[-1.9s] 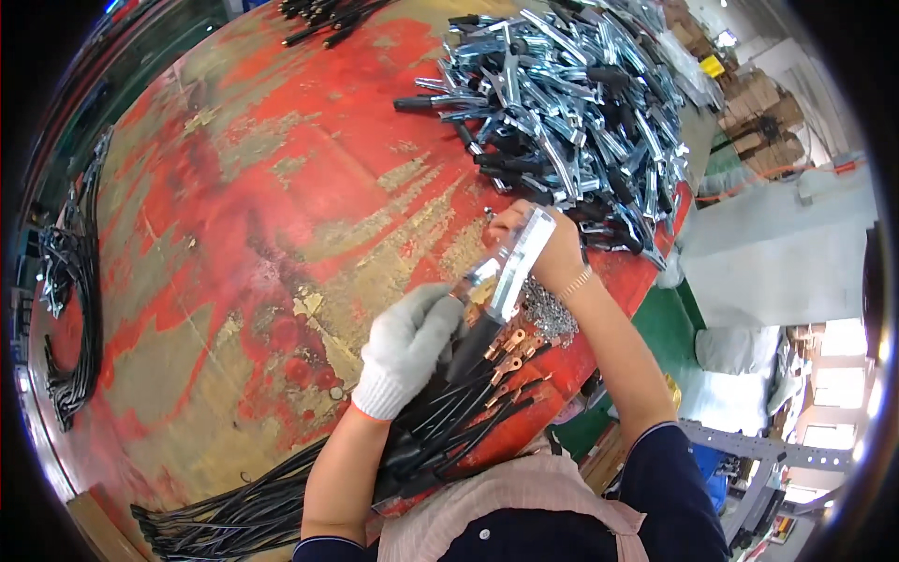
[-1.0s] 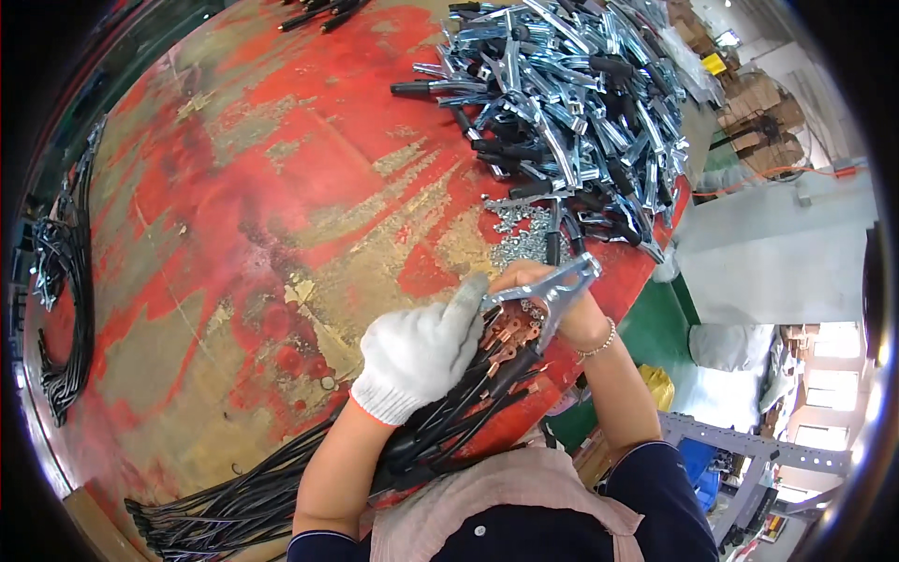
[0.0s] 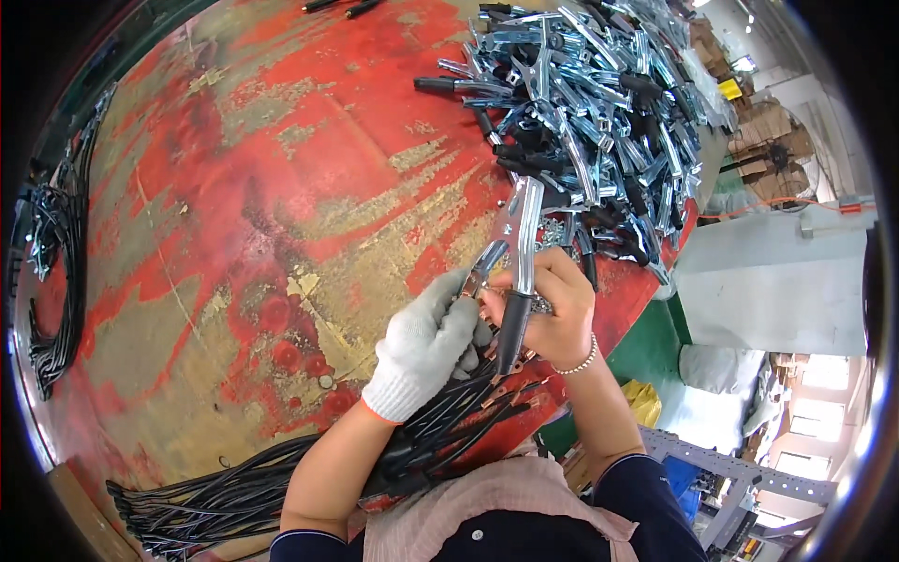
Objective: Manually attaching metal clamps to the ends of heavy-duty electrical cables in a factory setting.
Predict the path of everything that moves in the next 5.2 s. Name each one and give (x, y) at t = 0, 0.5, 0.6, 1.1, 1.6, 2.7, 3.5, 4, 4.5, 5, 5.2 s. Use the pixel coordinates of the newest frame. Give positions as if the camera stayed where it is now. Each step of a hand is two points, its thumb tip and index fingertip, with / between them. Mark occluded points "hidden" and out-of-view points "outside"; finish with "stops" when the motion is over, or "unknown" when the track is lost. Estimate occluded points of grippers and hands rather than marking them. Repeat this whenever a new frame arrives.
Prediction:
metal clamp with black grip: (517, 260) (523, 259) (525, 259) (518, 256) (522, 258) (511, 249) (508, 249) (447, 223) (501, 238) (507, 240) (500, 244)
left hand: (467, 304)/(467, 279) (471, 306)/(475, 281) (472, 304)/(475, 279) (468, 302)/(467, 277) (468, 306)/(471, 280) (460, 299)/(456, 279) (456, 296)/(451, 277) (422, 271)/(442, 257) (451, 286)/(456, 268) stops
right hand: (490, 295)/(501, 279) (484, 290)/(491, 277) (484, 291)/(492, 278) (471, 293)/(485, 277) (482, 290)/(487, 280) (477, 300)/(472, 288) (486, 294)/(492, 278) (491, 270)/(496, 260) (467, 277)/(476, 258) (465, 281)/(473, 265) (462, 278)/(473, 265)

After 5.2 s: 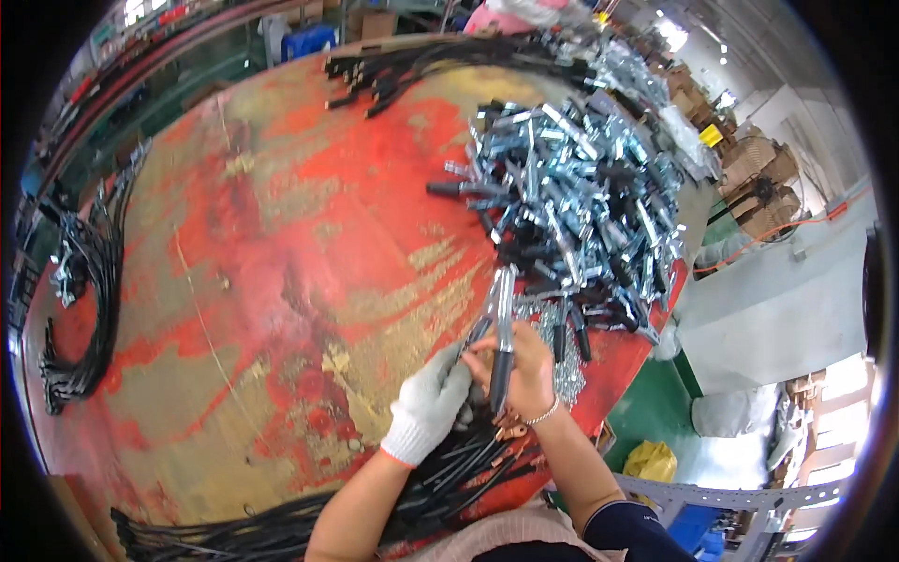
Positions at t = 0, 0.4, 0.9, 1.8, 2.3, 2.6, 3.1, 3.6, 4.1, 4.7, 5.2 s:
metal clamp with black grip: (500, 326) (471, 322) (464, 319) (463, 316) (476, 321) (490, 324) (499, 328) (482, 327) (462, 325) (476, 328) (438, 307)
left hand: (462, 368)/(467, 351) (449, 362)/(455, 356) (441, 356)/(449, 351) (444, 355)/(452, 349) (452, 359)/(464, 352) (463, 362)/(469, 355) (464, 367)/(462, 348) (455, 362)/(457, 353) (439, 361)/(445, 343) (453, 356)/(458, 359) (438, 351)/(434, 343)
right hand: (469, 356)/(478, 345) (447, 350)/(456, 332) (454, 354)/(463, 337) (448, 348)/(461, 331) (469, 338)/(466, 331) (464, 355)/(474, 342) (469, 355)/(479, 343) (504, 353)/(508, 343) (471, 310)/(440, 314) (648, 372)/(635, 358) (558, 463)/(545, 460)

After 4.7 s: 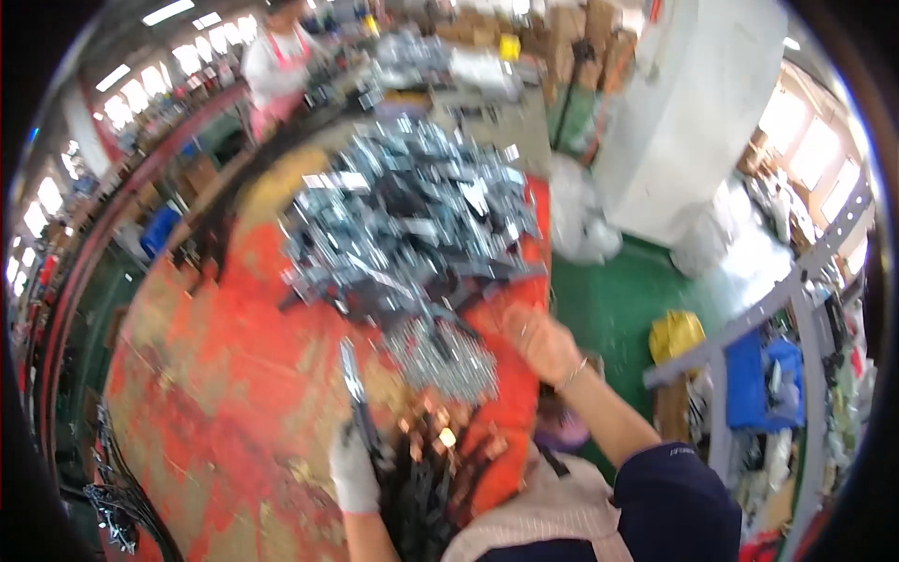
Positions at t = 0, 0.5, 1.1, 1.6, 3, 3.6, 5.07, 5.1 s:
metal clamp with black grip: (358, 393) (317, 401) (352, 398) (394, 380) (358, 386) (374, 375) (369, 377) (366, 376)
left hand: (356, 423)/(365, 422) (346, 426)/(346, 422) (355, 430)/(365, 421) (376, 423)/(386, 417) (350, 424)/(356, 412) (366, 426)/(365, 411) (365, 425)/(362, 408) (362, 424)/(358, 407)
right hand: (542, 307)/(518, 308) (570, 417)/(559, 422) (434, 373)/(425, 363) (397, 356)/(393, 347) (412, 380)/(413, 373) (397, 393)/(391, 384) (363, 406)/(356, 393) (359, 402)/(352, 389)

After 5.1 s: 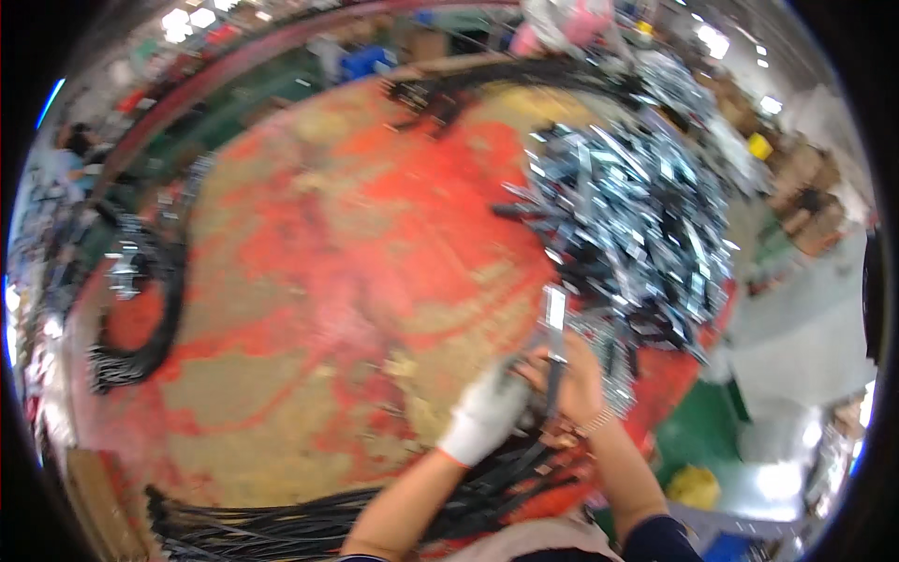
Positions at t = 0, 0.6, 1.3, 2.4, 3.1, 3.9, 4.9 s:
metal clamp with black grip: (553, 337) (551, 329) (552, 332) (447, 272) stops
metal clamp with black grip: hidden hidden hidden (647, 292) (617, 391) (615, 395) (605, 406)
black cable with copper lug: hidden hidden hidden (423, 381) (399, 430) stops
black cable with copper lug: hidden hidden hidden hidden hidden (525, 396) (539, 409)
left hand: (522, 378)/(526, 358) (525, 373)/(524, 351) (521, 375)/(520, 352) (495, 395)/(485, 381) (513, 411)/(505, 397) (522, 412)/(517, 397) (533, 421)/(527, 414)
right hand: (542, 359)/(540, 341) (528, 365)/(543, 356) (542, 378)/(543, 368) (644, 306)/(647, 287) (618, 417)/(618, 385) (640, 388)/(618, 369) (612, 413)/(588, 388)

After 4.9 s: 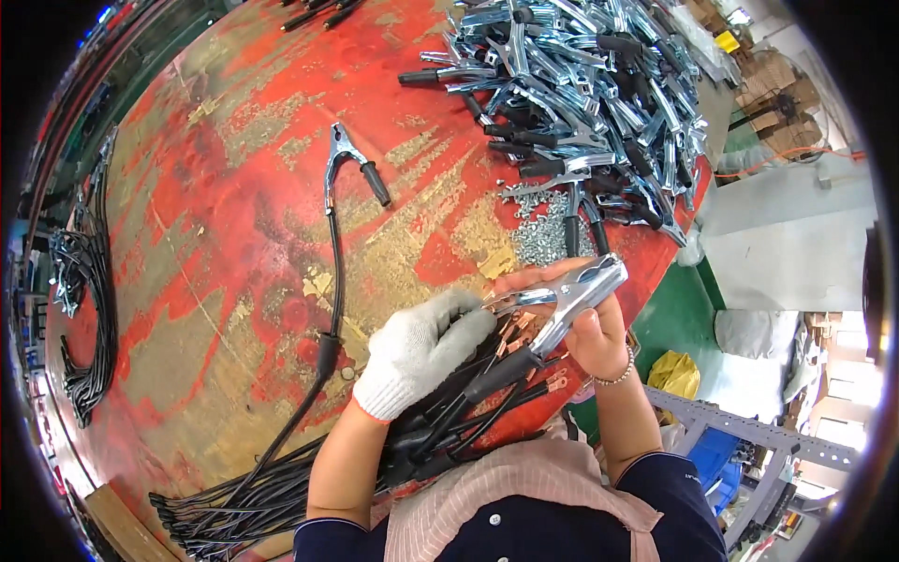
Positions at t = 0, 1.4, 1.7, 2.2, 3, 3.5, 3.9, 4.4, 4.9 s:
metal clamp with black grip: (565, 302) (510, 225) (537, 237) (547, 264) (467, 234) (496, 231) stops
black cable with copper lug: (485, 305) hidden hidden hidden hidden hidden hidden (457, 404) (454, 404)
left hand: (479, 322)/(473, 313) (471, 273)/(475, 260) (487, 291)/(492, 276) (471, 306)/(468, 262) (441, 279)/(446, 261) (457, 288)/(459, 260) (458, 289)/(460, 262) (452, 287)/(452, 260) (453, 288)/(453, 261)
right hand: (578, 309)/(542, 274) (501, 233)/(500, 228) (520, 234)/(513, 230) (521, 276)/(500, 262) (517, 238)/(523, 231) (470, 269)/(472, 252) (468, 268)/(466, 253) (457, 271)/(461, 249) (459, 275)/(465, 259)

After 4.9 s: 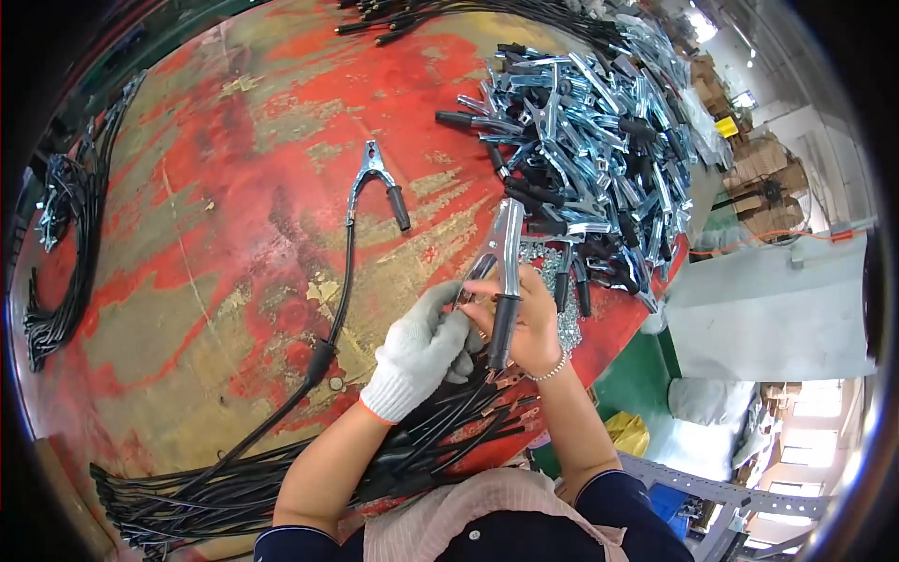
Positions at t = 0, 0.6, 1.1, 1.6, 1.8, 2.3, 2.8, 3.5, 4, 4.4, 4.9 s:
metal clamp with black grip: (501, 270) (501, 268) (503, 270) (506, 274) (504, 274) (489, 273) (477, 273) (464, 273) (485, 272) (498, 276) (498, 282)
black cable with copper lug: (441, 426) (441, 427) (439, 428) (439, 431) (435, 432) (441, 427) hidden hidden (427, 443) stops
left hand: (460, 318)/(458, 294) (458, 314)/(457, 290) (458, 316)/(455, 291) (460, 318)/(457, 292) (457, 318)/(455, 292) (450, 309)/(453, 283) (443, 308)/(445, 285) (439, 312)/(448, 289) (455, 312)/(457, 295) (460, 320)/(466, 301) (464, 319)/(465, 298)
right hand: (467, 307)/(476, 294) (477, 321)/(474, 297) (471, 317)/(471, 291) (472, 305)/(479, 292) (467, 302)/(474, 289) (457, 305)/(466, 290) (457, 301)/(470, 284) (449, 296)/(463, 286) (459, 304)/(471, 289) (468, 305)/(478, 290) (469, 314)/(475, 300)

